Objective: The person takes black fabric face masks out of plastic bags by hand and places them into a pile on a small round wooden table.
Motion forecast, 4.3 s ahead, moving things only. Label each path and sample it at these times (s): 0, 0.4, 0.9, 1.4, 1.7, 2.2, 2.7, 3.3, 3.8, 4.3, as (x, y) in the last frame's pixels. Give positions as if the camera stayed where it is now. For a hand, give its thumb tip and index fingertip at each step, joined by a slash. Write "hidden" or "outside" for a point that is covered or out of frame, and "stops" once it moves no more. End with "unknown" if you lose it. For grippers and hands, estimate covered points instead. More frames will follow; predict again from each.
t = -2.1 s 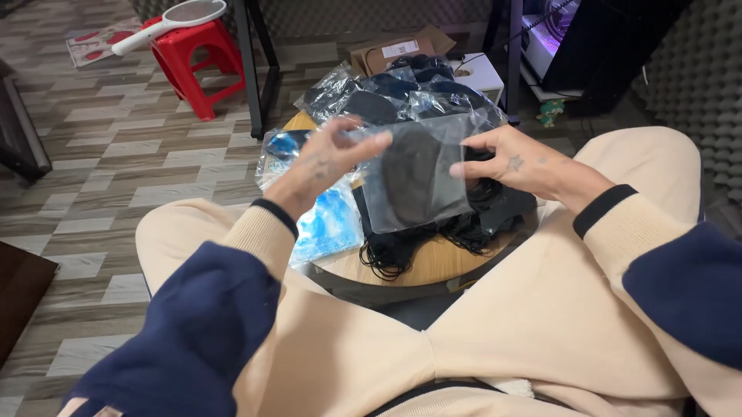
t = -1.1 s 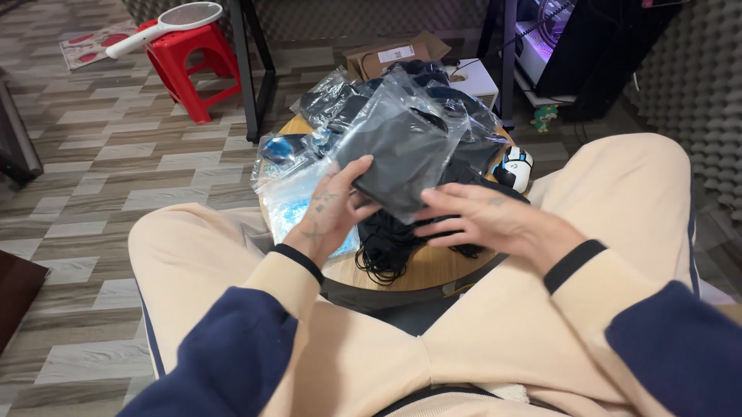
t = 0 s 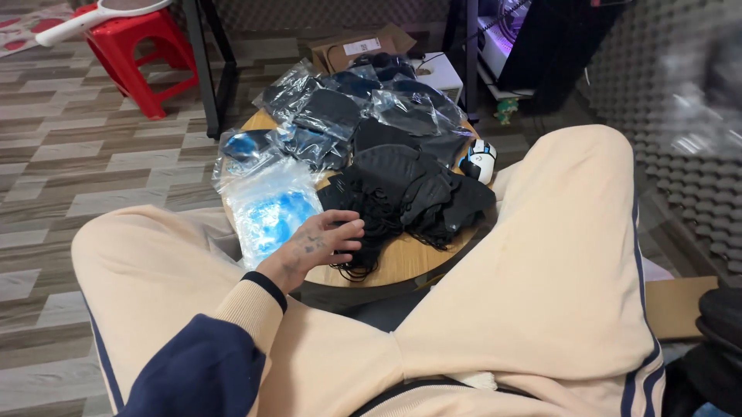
left hand: (366, 221)/(355, 219) (365, 221)/(356, 219) (367, 223)/(359, 220) (364, 222)/(358, 220) (363, 223)/(357, 221) (368, 226)/(361, 225) (359, 229)/(358, 226) (358, 245)/(359, 243) stops

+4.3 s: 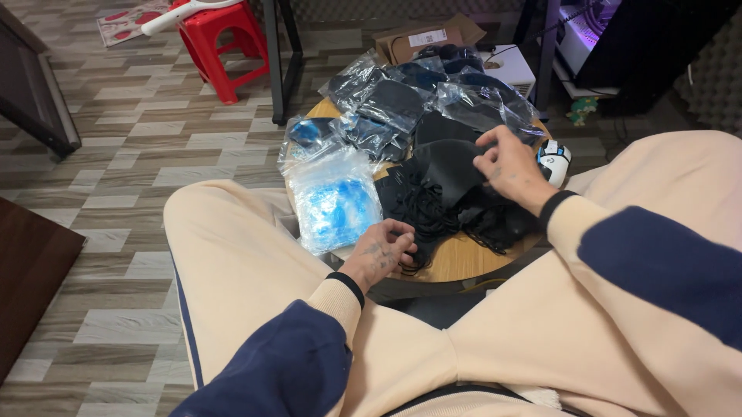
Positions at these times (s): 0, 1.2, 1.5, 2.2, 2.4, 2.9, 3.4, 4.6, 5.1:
black fabric face mask: (454, 169) (405, 228) (407, 232) (408, 226) (404, 219) hidden hidden hidden hidden
black fabric face mask: hidden (451, 163) (451, 163) (461, 166) (469, 176) (424, 226) (427, 235) (409, 241) (409, 240)
left hand: (412, 237)/(414, 234) (394, 217)/(378, 227) (397, 218)/(386, 227) (403, 207)/(389, 217) (399, 201)/(382, 212) (419, 206)/(423, 218) (430, 188)/(406, 211) (398, 216)/(386, 228) (398, 218)/(383, 229)
right hand: (477, 164)/(478, 148) (462, 183)/(461, 174) (450, 182)/(449, 176) (497, 151)/(489, 138) (512, 162)/(505, 157) (452, 220)/(452, 213) (448, 216)/(444, 212) (476, 209)/(477, 197) (463, 206)/(460, 183)

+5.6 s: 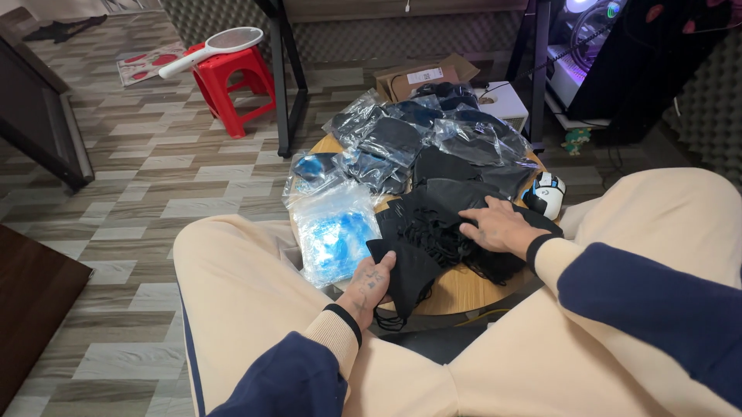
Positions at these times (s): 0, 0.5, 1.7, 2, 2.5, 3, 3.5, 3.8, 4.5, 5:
black fabric face mask: (461, 199) (464, 186) (422, 260) (421, 254) (414, 256) (408, 263) (407, 263) (408, 256) hidden hidden
black fabric face mask: hidden hidden hidden hidden hidden (459, 204) (459, 204) (467, 203) (428, 250) (417, 257)
left hand: (395, 250)/(384, 259) (389, 233)/(376, 246) (415, 221)/(408, 242) (379, 213)/(403, 207) (410, 236)/(402, 245) (390, 243)/(379, 253) (393, 243)/(381, 252) (396, 237)/(388, 241) (381, 224)/(372, 232) (390, 195)/(401, 222)
right hand: (460, 224)/(460, 214) (498, 175)/(494, 160) (446, 241)/(440, 244) (446, 238)/(437, 246) (442, 239)/(440, 238) (472, 238)/(475, 222) (475, 227)/(478, 218) (499, 204)/(506, 186) (455, 231)/(445, 224) (444, 241)/(450, 236)

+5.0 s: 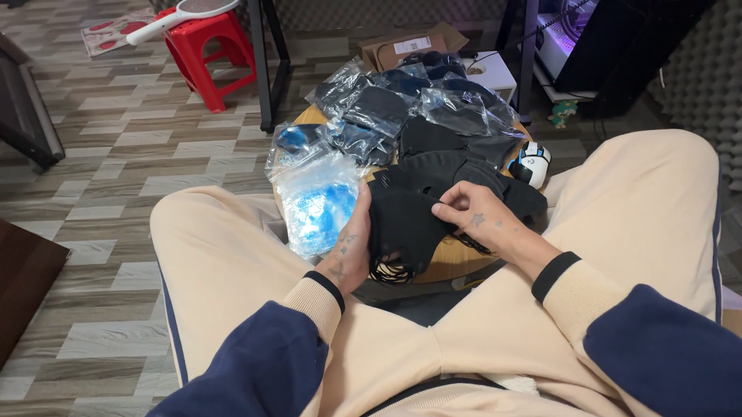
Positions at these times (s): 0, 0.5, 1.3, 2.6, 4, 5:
black fabric face mask: (406, 227) (404, 226) (389, 227) (389, 215) hidden hidden
black fabric face mask: hidden hidden (444, 176) (459, 164) (403, 224) (401, 232)
left hand: (378, 159)/(390, 192) (355, 180)/(381, 171) (367, 207)/(363, 219) (370, 198)/(364, 209) (361, 175)/(393, 170) (382, 209)/(373, 217)
right hand: (433, 211)/(440, 206) (431, 204)/(423, 216) (445, 202)/(449, 197) (489, 142)/(482, 135) (427, 203)/(420, 215) (463, 210)/(466, 199)

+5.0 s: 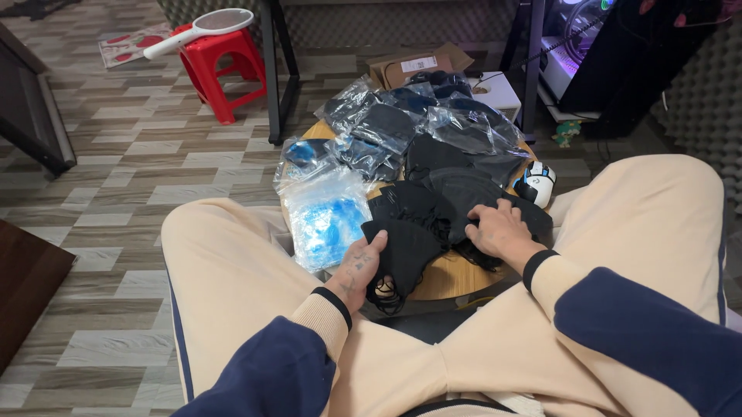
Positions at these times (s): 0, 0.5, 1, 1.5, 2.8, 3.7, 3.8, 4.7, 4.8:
black fabric face mask: (470, 195) (463, 206) (473, 197) (411, 246) (418, 245) (409, 240) (412, 240) (410, 243) (405, 242)
left hand: (391, 225)/(381, 233) (386, 222)/(377, 229) (387, 218)/(375, 226) (395, 216)/(390, 229) (380, 198)/(405, 195) (397, 217)/(387, 222) (402, 215)/(393, 221) (396, 220)/(391, 225) (389, 217)/(379, 226)
right hand: (469, 227)/(472, 217) (488, 201)/(489, 193) (505, 180)/(503, 178) (437, 231)/(431, 224) (441, 221)/(432, 230) (460, 220)/(469, 215) (461, 229)/(468, 218) (505, 181)/(503, 181) (508, 171)/(506, 167)

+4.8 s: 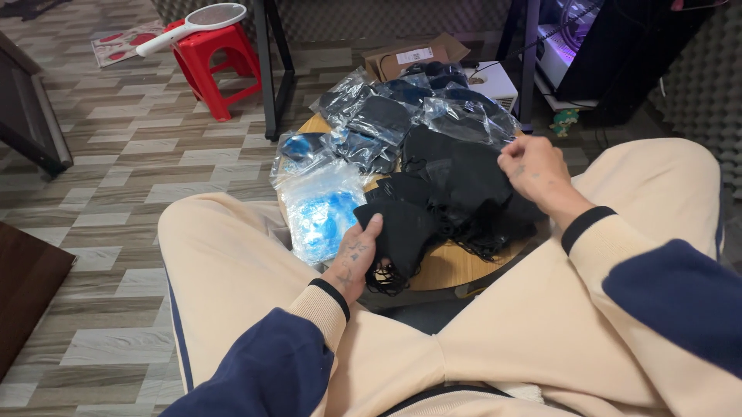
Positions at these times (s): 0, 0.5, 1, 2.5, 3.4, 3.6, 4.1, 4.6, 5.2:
black fabric face mask: (470, 176) (405, 236) (413, 236) (399, 235) (404, 233) (404, 235) (388, 228) hidden hidden
black fabric face mask: hidden (467, 180) (467, 180) (467, 180) (465, 184) (462, 191) (447, 196) (412, 232) (415, 236)
left hand: (385, 207)/(376, 218) (393, 208)/(387, 212) (387, 186)/(392, 210) (383, 211)/(373, 223) (388, 213)/(375, 221) (391, 211)/(379, 219) (376, 204)/(365, 216) (402, 204)/(400, 213) (400, 200)/(394, 217)
right hand: (504, 159)/(502, 156) (431, 217)/(423, 213) (440, 220)/(442, 213) (455, 221)/(458, 217) (468, 210)/(478, 202) (481, 198)/(485, 186) (476, 178)/(471, 171) (441, 217)/(444, 212) (440, 213)/(440, 213)

